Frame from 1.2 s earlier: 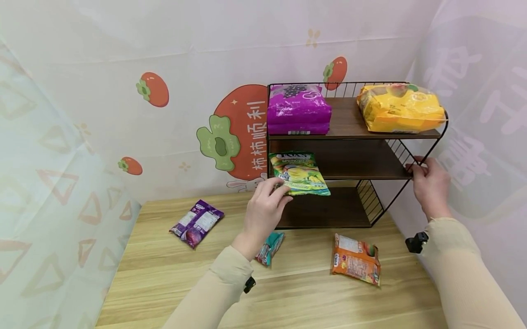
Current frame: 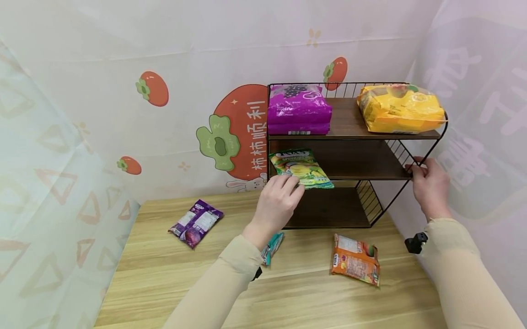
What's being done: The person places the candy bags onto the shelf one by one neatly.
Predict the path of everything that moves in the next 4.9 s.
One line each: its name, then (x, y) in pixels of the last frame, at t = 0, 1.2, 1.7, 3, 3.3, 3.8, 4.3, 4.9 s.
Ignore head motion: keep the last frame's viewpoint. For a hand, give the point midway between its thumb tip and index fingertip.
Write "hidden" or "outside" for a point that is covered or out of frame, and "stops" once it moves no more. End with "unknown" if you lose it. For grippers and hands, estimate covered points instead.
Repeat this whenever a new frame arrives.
green and yellow candy bag: (301, 170) (303, 168) (295, 162) (295, 157) stops
left hand: (296, 188) (293, 184) (285, 177) (286, 174) (287, 177) (284, 182) (273, 171) (265, 160)

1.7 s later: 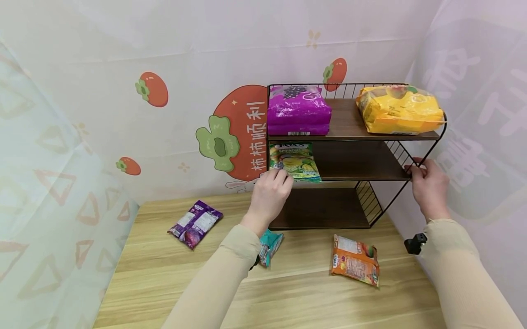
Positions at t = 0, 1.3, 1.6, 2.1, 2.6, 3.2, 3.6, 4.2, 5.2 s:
left hand: (285, 178) (285, 175) (287, 177) (284, 183) (273, 172) (264, 161) stops

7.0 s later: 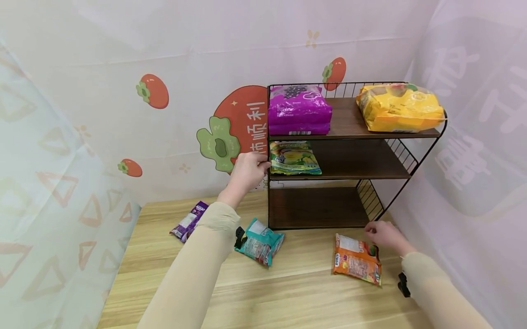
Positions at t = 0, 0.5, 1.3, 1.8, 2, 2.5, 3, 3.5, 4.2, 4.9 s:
orange Fox's Fruits candy bag: (357, 259) (357, 259) (357, 260) (356, 262) (356, 263) (351, 261) (341, 259) (331, 258) (311, 253) (313, 254)
right hand: (363, 235) (352, 243) (347, 245) (348, 248) (347, 249) (338, 249) (331, 251) (323, 251) (311, 246) (317, 254)

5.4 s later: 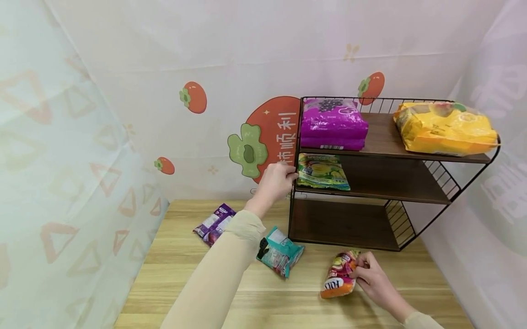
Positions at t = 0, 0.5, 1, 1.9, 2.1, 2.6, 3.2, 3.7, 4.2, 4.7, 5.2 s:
orange Fox's Fruits candy bag: (341, 275) (346, 276) (347, 275) (348, 276) (348, 276) (348, 276) (348, 281) (347, 289) stops
right hand: (352, 279) (359, 284) (362, 283) (357, 271) (349, 266) (334, 264) (335, 271) (340, 275) (338, 275) (340, 277) (344, 282)

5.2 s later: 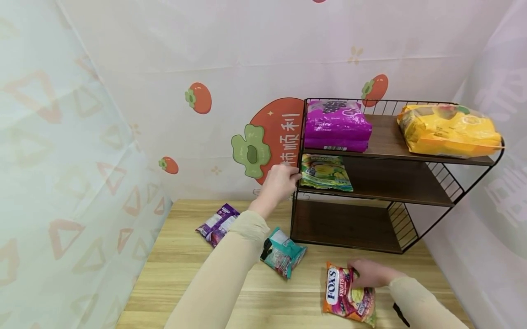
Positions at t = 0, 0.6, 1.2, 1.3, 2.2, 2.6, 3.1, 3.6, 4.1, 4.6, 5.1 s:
orange Fox's Fruits candy bag: (350, 293) (356, 293) (360, 273) (360, 270) (380, 239) (395, 231) (400, 230) (406, 230) (414, 220) (420, 207) (423, 195)
right hand: (346, 283) (355, 280) (364, 263) (366, 260) (398, 240) (417, 232) (424, 231) (432, 231) (443, 225) (448, 214) (453, 205)

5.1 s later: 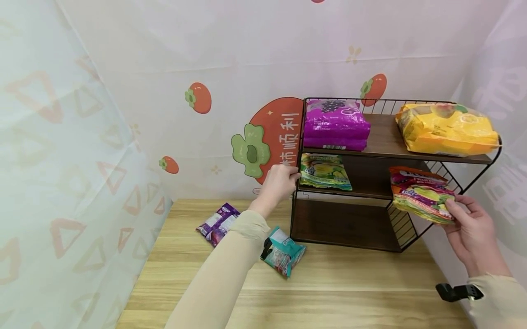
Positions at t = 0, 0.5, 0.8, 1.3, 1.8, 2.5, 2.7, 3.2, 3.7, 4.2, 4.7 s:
orange Fox's Fruits candy bag: (422, 194) (420, 191) (419, 191) (419, 189) (418, 186) (416, 184) (415, 182) (415, 181) stops
right hand: (451, 203) (449, 198) (449, 196) (447, 200) (432, 203) (420, 200) (419, 200) (418, 197) (417, 194) stops

